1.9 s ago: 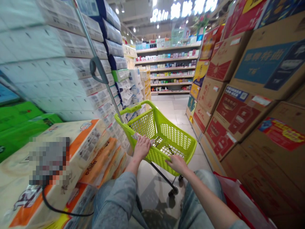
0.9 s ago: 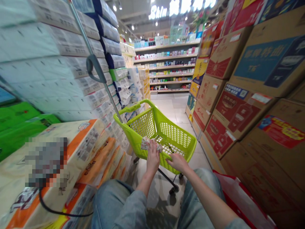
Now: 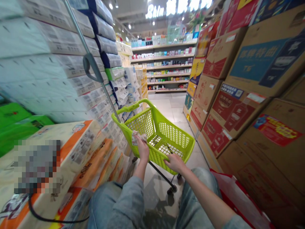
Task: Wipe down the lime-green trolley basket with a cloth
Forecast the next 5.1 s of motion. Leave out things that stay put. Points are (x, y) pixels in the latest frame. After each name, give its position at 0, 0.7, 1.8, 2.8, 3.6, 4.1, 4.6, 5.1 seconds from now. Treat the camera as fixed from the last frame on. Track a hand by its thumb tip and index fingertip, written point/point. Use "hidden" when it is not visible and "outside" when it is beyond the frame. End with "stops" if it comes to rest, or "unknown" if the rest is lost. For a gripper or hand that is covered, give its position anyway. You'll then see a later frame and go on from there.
pale patterned cloth: (138, 137) (134, 136) (140, 141) (143, 141) (131, 135) (130, 136) (152, 149) (138, 140)
left hand: (143, 141)/(135, 135) (143, 138)/(141, 133) (152, 145)/(152, 144) (149, 146)/(151, 142) (136, 140)/(132, 130) (132, 138)/(131, 135) (155, 151)/(156, 146) (137, 142)/(137, 139)
right hand: (165, 160)/(167, 162) (166, 161)/(167, 162) (165, 157)/(170, 158) (162, 153)/(165, 155) (163, 152)/(166, 155) (162, 152)/(165, 155) (164, 153)/(166, 155) (163, 155)/(165, 157)

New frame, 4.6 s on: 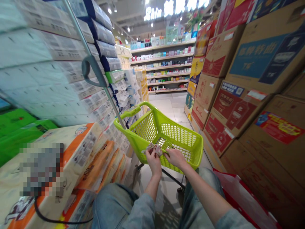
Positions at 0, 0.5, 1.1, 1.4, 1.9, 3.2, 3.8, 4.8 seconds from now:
lime-green shopping trolley: (161, 136) (160, 136) (160, 136) (159, 137) (157, 137) (157, 140) (157, 142) (162, 141)
pale patterned cloth: (153, 149) (139, 141) (135, 139) (142, 148) hidden (127, 144) (129, 142) (140, 145)
left hand: (156, 151)/(157, 147) (138, 143)/(138, 140) (137, 142)/(135, 139) (142, 148)/(140, 146) unknown
right hand: (165, 153)/(167, 155) (164, 155)/(166, 157) (163, 155)/(165, 158) (161, 155)/(163, 158) (159, 156)/(162, 159) (159, 158)/(161, 160) (159, 160)/(163, 162) (171, 155)/(174, 157)

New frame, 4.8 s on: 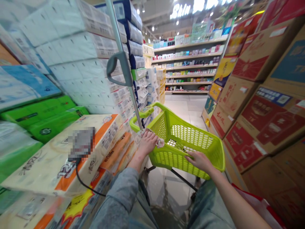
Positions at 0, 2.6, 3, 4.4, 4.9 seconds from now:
lime-green shopping trolley: (177, 141) (184, 142) (187, 143) stops
pale patterned cloth: (156, 141) (149, 129) (146, 103) (151, 129) (151, 124)
left hand: (158, 141)/(158, 141) (150, 124)/(152, 127) (143, 94)/(148, 99) (154, 130)/(155, 129) (151, 120)/(155, 121)
right hand: (186, 156)/(188, 159) (169, 149)/(176, 150) (172, 149)/(178, 150) (157, 146)/(162, 145) (158, 148)/(163, 145)

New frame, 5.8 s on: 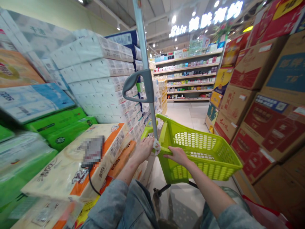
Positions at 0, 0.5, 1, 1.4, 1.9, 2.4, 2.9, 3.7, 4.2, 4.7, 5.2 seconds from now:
pale patterned cloth: (155, 146) (155, 143) (156, 144) (161, 142) (141, 144) (160, 140) (157, 139) (154, 137) (151, 139) (152, 144) (155, 150)
left hand: (152, 145)/(155, 141) (155, 146)/(155, 145) (157, 147)/(155, 146) (163, 146)/(161, 145) (144, 143)/(146, 142) (164, 142)/(161, 144) unknown
right hand: (164, 155)/(169, 153) (164, 155)/(169, 153) (165, 155)/(170, 153) (170, 155)/(174, 153) (175, 151)/(180, 153) (177, 148)/(180, 153) (174, 143)/(177, 151) (175, 145)/(179, 154) (179, 147)/(183, 156) (180, 149)/(185, 158) (181, 149)/(183, 156)

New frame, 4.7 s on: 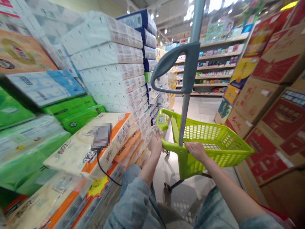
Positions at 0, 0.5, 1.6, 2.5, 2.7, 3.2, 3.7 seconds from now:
lime-green shopping trolley: (202, 141) (198, 140) (195, 139) (194, 139) (196, 138) (193, 137) (188, 135)
pale patterned cloth: (157, 135) (159, 141) (163, 141) (159, 130) (160, 128) (169, 148) (171, 144)
right hand: (185, 143)/(189, 152) (186, 142)/(188, 150) (187, 143)/(188, 151) (186, 143)/(188, 150) (185, 141)/(186, 149) (190, 142)/(188, 147) (188, 137)/(185, 145)

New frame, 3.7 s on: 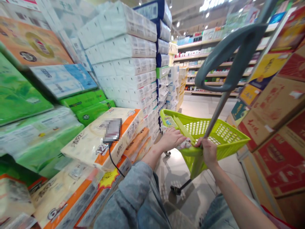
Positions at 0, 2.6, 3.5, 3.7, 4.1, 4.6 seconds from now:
pale patterned cloth: (183, 143) (191, 145) (176, 126) (177, 128) (193, 145) (204, 144)
left hand: (186, 138)/(183, 141) (188, 144)/(188, 133) (175, 125)/(179, 122) (175, 126)/(178, 122) (191, 143)/(196, 138) (205, 143)/(206, 137)
right hand: (203, 138)/(198, 146) (211, 144)/(206, 151) (211, 143)/(206, 151) (212, 143)/(208, 151) (220, 142)/(215, 150) (215, 151)/(212, 142)

